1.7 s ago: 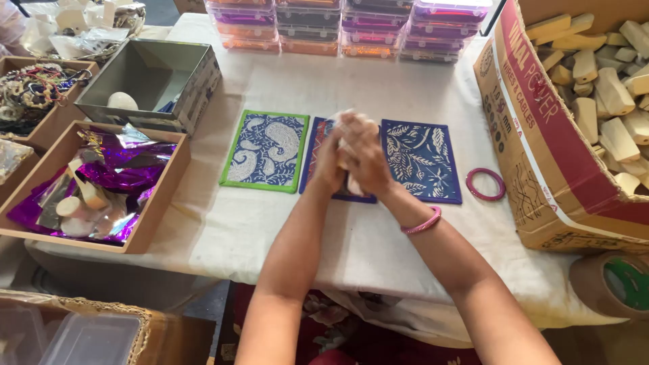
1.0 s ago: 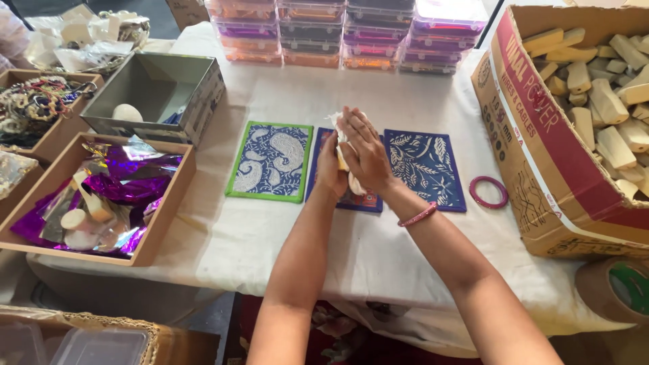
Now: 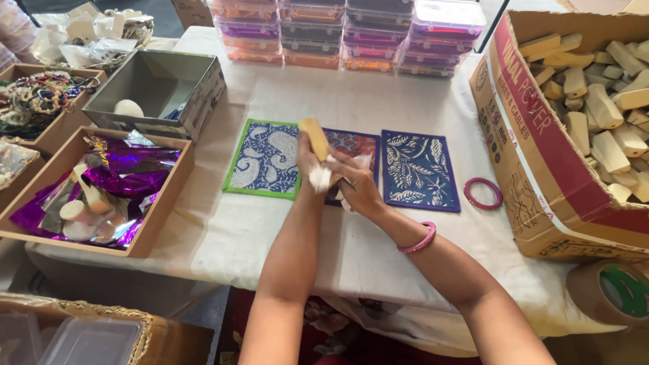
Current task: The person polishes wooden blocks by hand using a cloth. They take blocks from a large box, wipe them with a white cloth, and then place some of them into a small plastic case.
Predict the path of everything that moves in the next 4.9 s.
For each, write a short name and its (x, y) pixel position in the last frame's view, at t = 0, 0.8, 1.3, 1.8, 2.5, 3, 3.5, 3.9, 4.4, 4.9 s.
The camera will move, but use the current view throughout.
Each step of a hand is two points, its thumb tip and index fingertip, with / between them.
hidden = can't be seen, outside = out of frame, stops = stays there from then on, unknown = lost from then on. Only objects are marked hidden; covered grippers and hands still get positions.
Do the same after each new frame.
white cloth: (327, 178) (356, 149) (360, 132) (334, 146) (362, 170) (333, 162) (345, 158) (351, 162) (356, 157) (356, 154)
pair of wooden blocks: (316, 139) hidden hidden (324, 129) (342, 143) (331, 131) (336, 133) (345, 136) (350, 152) (347, 151)
left hand: (301, 133)/(318, 127) (346, 140)/(361, 139) (343, 141)/(359, 140) (320, 138)/(340, 134) (333, 132)/(337, 122) (318, 134)/(340, 132) (322, 131)/(342, 131) (334, 135)/(342, 129) (343, 143)/(357, 141) (341, 138)/(354, 138)
right hand: (338, 178)/(329, 159) (347, 173)/(348, 159) (346, 166)/(343, 139) (340, 179)/(331, 153) (368, 158)/(371, 147) (328, 178)/(330, 151) (344, 176)/(333, 159) (345, 170)/(337, 153) (362, 161)/(353, 145) (363, 159)/(356, 139)

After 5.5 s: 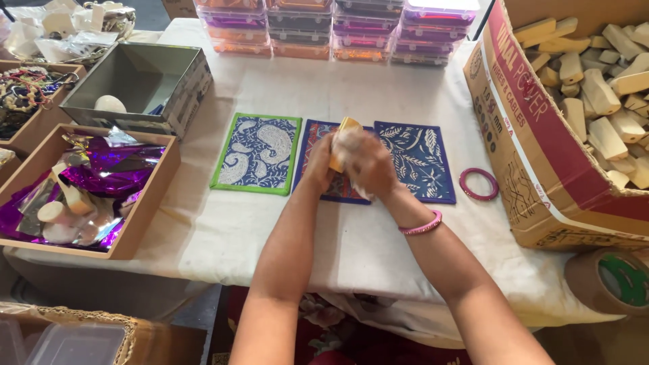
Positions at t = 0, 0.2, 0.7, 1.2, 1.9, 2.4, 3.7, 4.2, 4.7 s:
white cloth: (347, 147) (350, 145) (363, 146) (361, 144) (342, 134) (363, 128) (329, 137) (332, 134) (338, 129)
pair of wooden blocks: (341, 142) (337, 139) (345, 145) (345, 149) (337, 158) (349, 154) (320, 122) (324, 120) (335, 127)
left hand: (335, 133)/(348, 132) (326, 129)/(340, 126) (342, 137)/(348, 124) (355, 160)/(331, 108) (331, 126)/(345, 118) (343, 135)/(354, 129) (311, 130)/(327, 122) (315, 130)/(325, 116) (319, 131)/(334, 118)
right hand: (345, 165)/(332, 150) (354, 149)/(353, 128) (360, 142)/(354, 128) (360, 141)/(360, 127) (341, 155)/(331, 141) (360, 144)/(351, 128) (329, 170)/(321, 159) (335, 169)/(326, 159) (330, 167)/(326, 159)

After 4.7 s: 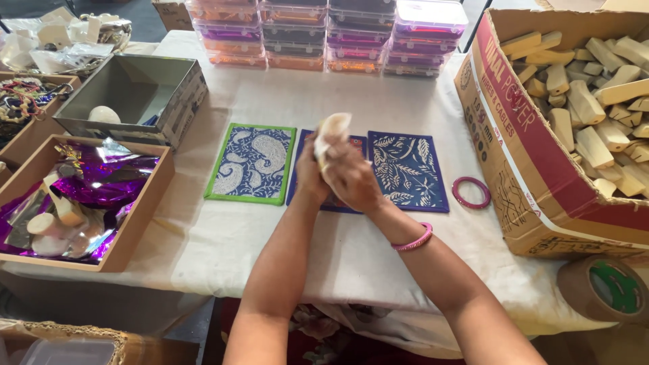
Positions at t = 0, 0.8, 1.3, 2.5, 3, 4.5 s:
white cloth: (332, 137) (358, 159) (343, 175) (324, 173) (321, 171) (348, 136)
pair of wooden blocks: (329, 135) (345, 146) (330, 140) (319, 138) (320, 136) hidden
left hand: (313, 138)/(328, 126) (338, 143)/(347, 126) (335, 145)/(324, 127) (313, 128)/(316, 125) (305, 134)/(324, 127) (338, 137)/(345, 135)
right hand: (324, 174)/(321, 166) (352, 147)/(363, 127) (336, 187)/(332, 164) (326, 180)/(316, 171) (329, 185)/(319, 168) (345, 161)/(346, 143)

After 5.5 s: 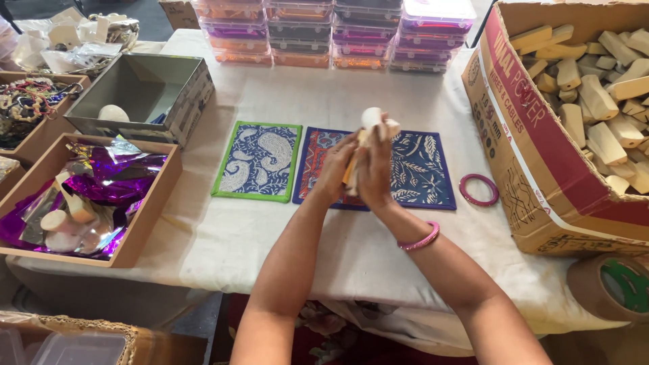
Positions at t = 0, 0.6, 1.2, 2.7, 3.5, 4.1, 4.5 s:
white cloth: (374, 127) (361, 126) (357, 142) (347, 144) (354, 161) (342, 131) (332, 181)
pair of wooden blocks: (354, 164) (343, 151) (334, 162) (304, 167) (324, 150) (320, 134) (315, 138)
left hand: (353, 142)/(363, 132) (340, 133)/(349, 119) (321, 153)/(316, 133) (337, 131)/(344, 128) (319, 160)/(310, 146) (335, 135)/(337, 130) (324, 142)/(320, 136)
right hand: (364, 147)/(372, 124) (353, 157)/(355, 134) (347, 159)/(353, 135) (343, 157)/(341, 143) (363, 146)/(361, 138) (344, 152)/(341, 135) (334, 175)/(329, 165)

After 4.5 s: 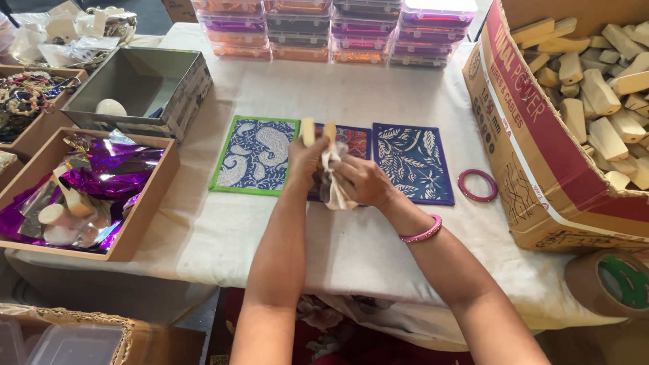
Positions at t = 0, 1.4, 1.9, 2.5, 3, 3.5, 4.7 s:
white cloth: (336, 177) (364, 152) (330, 147) (326, 162) (345, 171) (352, 129) (343, 159)
pair of wooden blocks: (318, 134) (339, 148) (308, 133) (297, 134) (316, 136) (325, 126) (314, 125)
left hand: (327, 137)/(323, 131) (345, 160)/(330, 150) (321, 134)/(331, 128) (301, 121)/(301, 125) (326, 127)/(315, 121) (322, 123)/(316, 108) (321, 127)/(304, 111)
right hand: (337, 171)/(333, 162) (380, 131)/(384, 127) (331, 165)/(329, 142) (332, 183)/(321, 168) (344, 155)/(338, 144) (350, 161)/(338, 148) (352, 156)/(347, 143)

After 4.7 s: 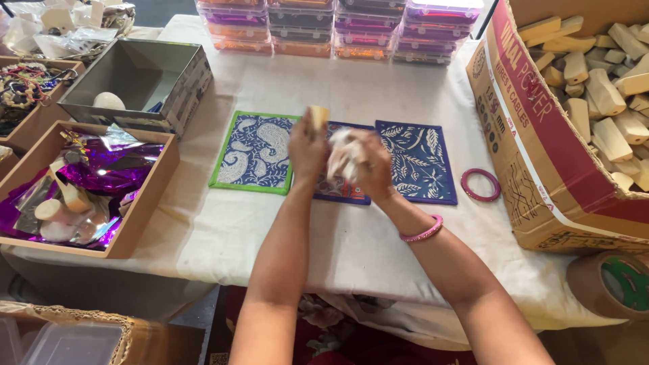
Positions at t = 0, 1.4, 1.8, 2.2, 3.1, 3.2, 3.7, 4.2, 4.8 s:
white cloth: (346, 156) (354, 137) (354, 137) (368, 131) (416, 135) stops
pair of wooden blocks: (317, 122) hidden hidden (345, 152) (337, 148) stops
left hand: (325, 124)/(307, 107) (353, 165)/(344, 115) (348, 156)/(341, 110) (351, 165)/(338, 110) (210, 103)/(210, 93) (115, 116)/(115, 99) (92, 164)/(89, 161) (92, 163)/(88, 158) (98, 167)/(65, 143)
right hand: (356, 153)/(351, 140) (349, 158)/(345, 145) (344, 158)/(340, 139) (360, 145)/(364, 128) (365, 139)/(372, 124) (353, 141)/(355, 129) (178, 186)/(161, 182) (119, 160)/(105, 155) (116, 157)/(111, 143)

